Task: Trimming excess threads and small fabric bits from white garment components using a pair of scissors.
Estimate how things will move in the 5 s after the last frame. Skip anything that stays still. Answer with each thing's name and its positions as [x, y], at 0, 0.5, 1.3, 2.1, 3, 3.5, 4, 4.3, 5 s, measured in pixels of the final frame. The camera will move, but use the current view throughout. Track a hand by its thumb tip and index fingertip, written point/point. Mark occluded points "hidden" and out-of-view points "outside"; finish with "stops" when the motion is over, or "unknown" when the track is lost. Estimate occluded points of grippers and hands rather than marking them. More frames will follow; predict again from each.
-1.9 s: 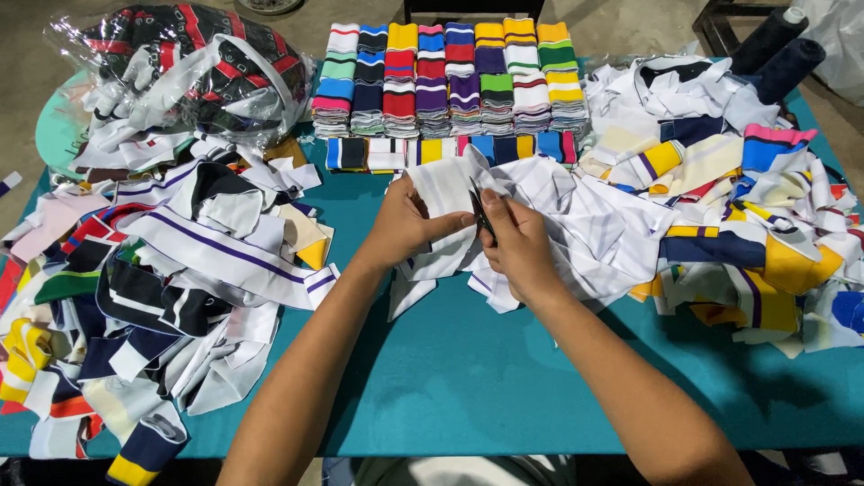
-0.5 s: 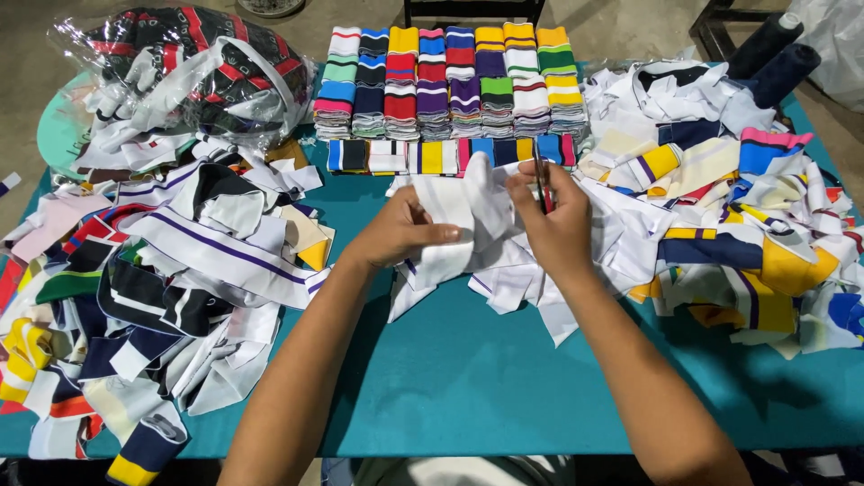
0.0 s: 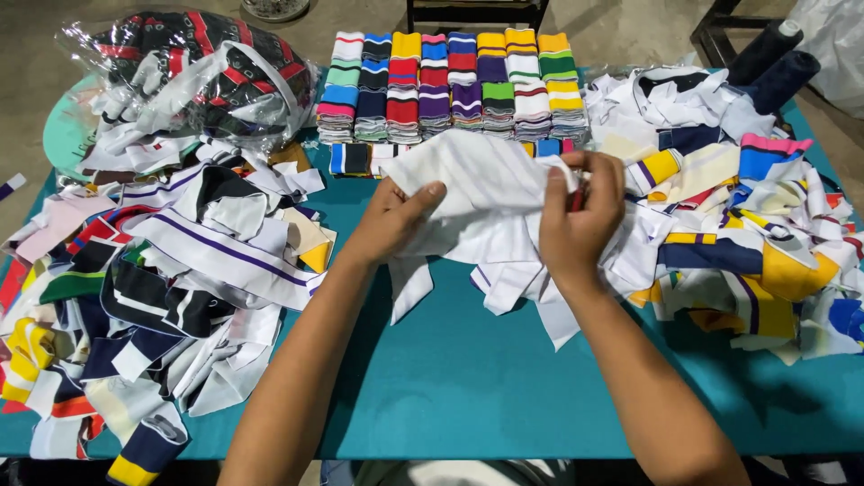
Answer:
red and black thread snips: [578, 193] [528, 185] [474, 220] stops
white fabric piece with faint stripes: [483, 192] [467, 203] [457, 192] stops
left hand: [436, 197]/[440, 200] [437, 190]/[442, 196] [454, 216]/[436, 160] [451, 215]/[432, 157] [450, 216]/[434, 155] [455, 229]/[448, 170] [447, 231]/[438, 164] [450, 233]/[445, 173] [447, 236]/[440, 173]
right hand: [556, 166]/[563, 162] [498, 185]/[520, 167] [482, 201]/[464, 239] [483, 200]/[472, 243] [482, 195]/[485, 240] stops

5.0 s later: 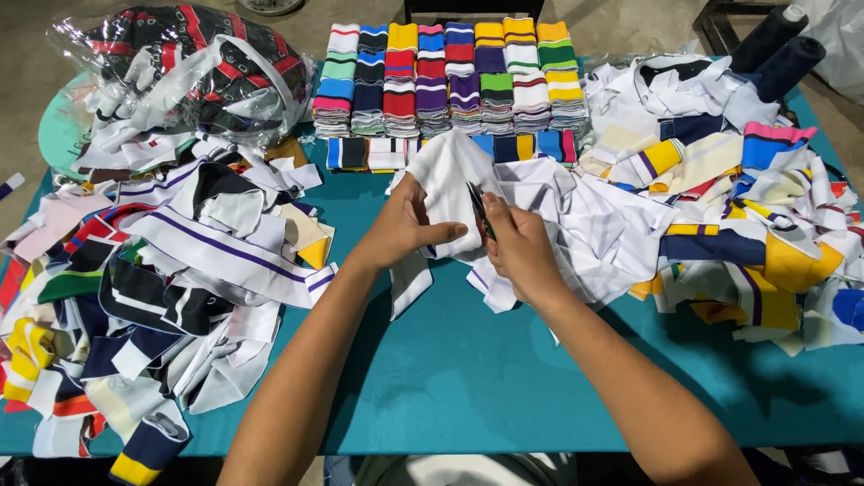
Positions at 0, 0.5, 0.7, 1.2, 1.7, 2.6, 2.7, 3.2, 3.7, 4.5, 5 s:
red and black thread snips: [481, 212] [483, 215] [483, 216] [550, 200] [633, 181] [538, 189] [527, 202] [541, 199] [574, 175] [530, 195] [501, 250]
white fabric piece with faint stripes: [464, 186] [468, 197] [469, 197] [478, 202] [509, 189] [495, 233] [489, 238] [497, 246] [488, 213] [468, 227] [465, 230]
left hand: [449, 233]/[442, 169] [460, 243]/[462, 170] [465, 244]/[466, 169] [441, 202]/[436, 189] [437, 186]/[436, 154] [427, 199]/[431, 213] [434, 214]/[437, 206] [466, 254]/[453, 264] [440, 232]/[444, 224] [409, 169]/[410, 196] [424, 250]/[395, 247]
right hand: [487, 193]/[484, 235] [490, 192]/[487, 235] [489, 193]/[488, 235] [511, 185]/[516, 214] [610, 164]/[616, 166] [522, 194]/[538, 170] [526, 215]/[524, 196] [532, 209]/[529, 192] [556, 156]/[555, 159] [513, 210]/[518, 177] [495, 267]/[497, 247]

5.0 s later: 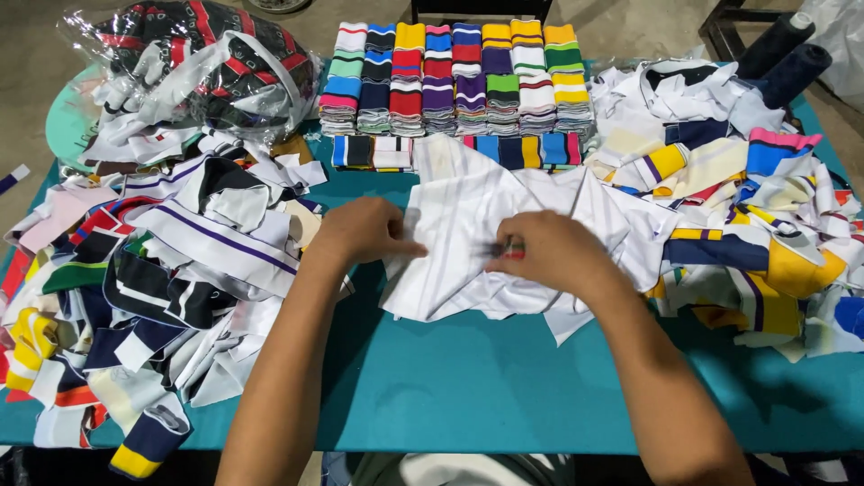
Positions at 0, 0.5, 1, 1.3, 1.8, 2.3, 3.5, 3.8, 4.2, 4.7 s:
red and black thread snips: [502, 250] [514, 226] [501, 218] [510, 208] [544, 166] [512, 236] [475, 231] [481, 239] [472, 232] [466, 245]
white fabric piece with faint stripes: [466, 229] [467, 231] [470, 232] [471, 221] [484, 217] [468, 203] [479, 198] stops
left hand: [425, 250]/[396, 246] [417, 177]/[389, 193] [432, 195]/[426, 200] [428, 181]/[400, 199] [459, 239]/[439, 250] [421, 173]/[428, 159] [446, 188]/[435, 157] [444, 182]/[439, 178] [429, 170]/[438, 186] [428, 182]/[433, 197]
right hand: [496, 267]/[498, 247] [487, 238]/[496, 216] [482, 225]/[492, 229] [484, 211]/[481, 205] [522, 166]/[521, 191] [502, 203]/[481, 201] [477, 212]/[451, 230] [478, 216]/[463, 244] [479, 227]/[453, 240] [469, 235]/[447, 244]

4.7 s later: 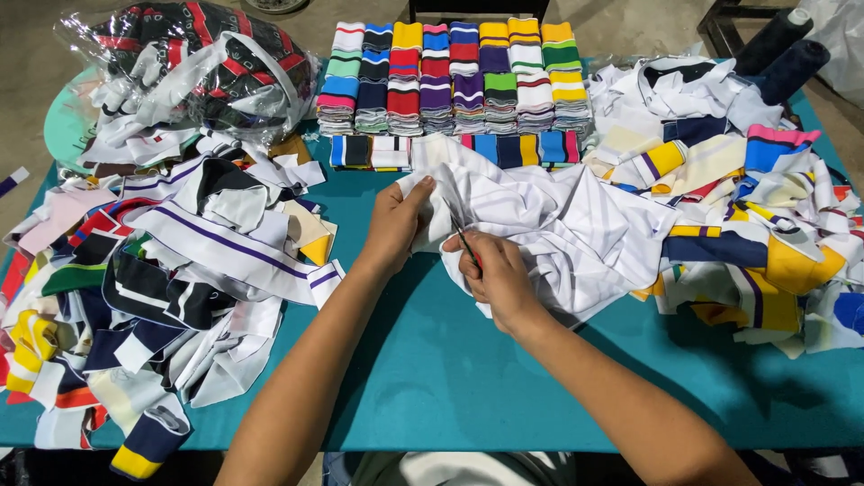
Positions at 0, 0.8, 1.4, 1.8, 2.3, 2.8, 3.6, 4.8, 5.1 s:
red and black thread snips: [466, 246] [471, 217] [467, 232] [469, 227] [469, 221] [471, 221] [470, 224] [471, 223] [477, 221]
left hand: [428, 183]/[433, 198] [434, 174]/[431, 183] [453, 213]/[441, 200] [470, 222]/[454, 209] [470, 226]/[453, 205] [463, 226]/[454, 199] [461, 227]/[455, 205] [467, 237]/[465, 206] [471, 248]/[469, 205]
right hand: [468, 236]/[446, 245] [476, 215]/[457, 226] [469, 217]/[460, 251] [471, 212]/[482, 266] [473, 212]/[485, 263] [477, 216]/[471, 252] [476, 220]/[465, 250] [478, 218]/[470, 249] [482, 216]/[471, 247]

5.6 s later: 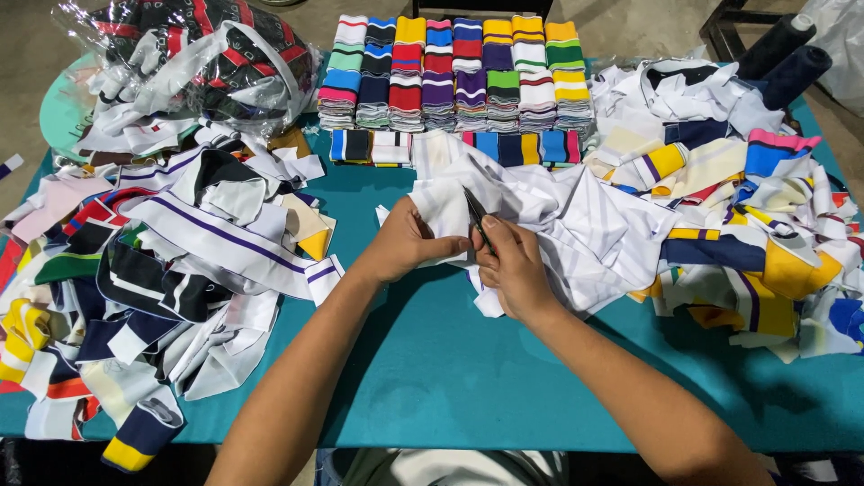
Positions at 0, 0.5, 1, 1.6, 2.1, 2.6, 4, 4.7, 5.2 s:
red and black thread snips: [479, 219] [481, 220] [492, 227] [533, 195] [480, 220] [479, 223] [487, 218] stops
left hand: [474, 248]/[473, 201] [478, 254]/[474, 207] [465, 237]/[452, 187] [462, 207]/[447, 232] [455, 205]/[441, 177] [464, 223]/[454, 180] [472, 236]/[465, 191] [474, 243]/[473, 197] [471, 244]/[469, 196]
right hand: [484, 216]/[472, 246] [483, 216]/[473, 248] [501, 217]/[489, 245] [512, 191]/[512, 193] [494, 215]/[479, 254] [488, 216]/[477, 256] [493, 213]/[486, 251] stops

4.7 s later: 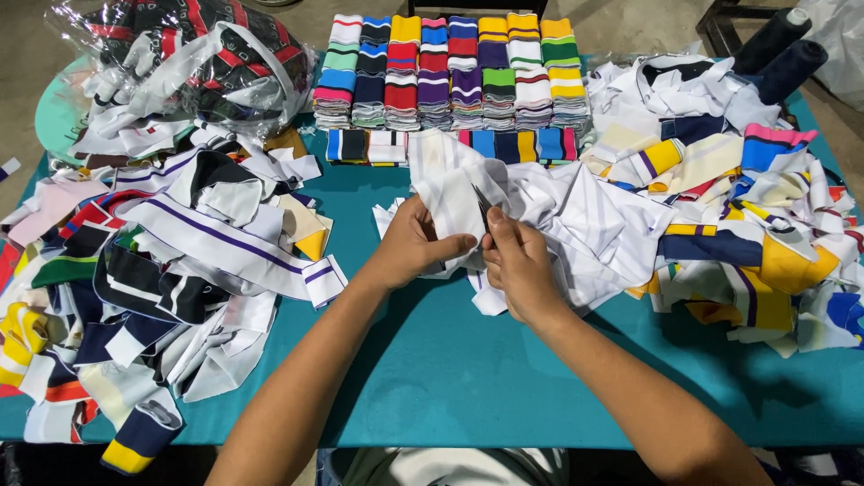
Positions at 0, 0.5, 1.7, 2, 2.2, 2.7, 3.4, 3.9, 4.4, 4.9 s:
red and black thread snips: [486, 216] [486, 216] [489, 215] [485, 215] [492, 226] [537, 199] [537, 199] [552, 191] [485, 235] [473, 228]
white fabric piece with faint stripes: [468, 200] [468, 199] [469, 201] [469, 202] [471, 204] [480, 210] [479, 225] [480, 219] [458, 194] [450, 189]
left hand: [471, 241]/[469, 195] [468, 242]/[466, 194] [474, 262]/[478, 205] [471, 256]/[473, 203] [458, 242]/[457, 191] [420, 192]/[425, 209] [454, 233]/[465, 242] [460, 255]/[463, 199] [449, 217]/[420, 155] [454, 221]/[413, 153]
right hand: [492, 208]/[485, 247] [491, 209]/[485, 248] [495, 205]/[489, 248] [491, 207]/[490, 249] [498, 204]/[492, 248] [529, 211]/[532, 195] [521, 201]/[517, 187] [530, 182]/[526, 192] [495, 204]/[486, 260] [485, 215]/[475, 264]

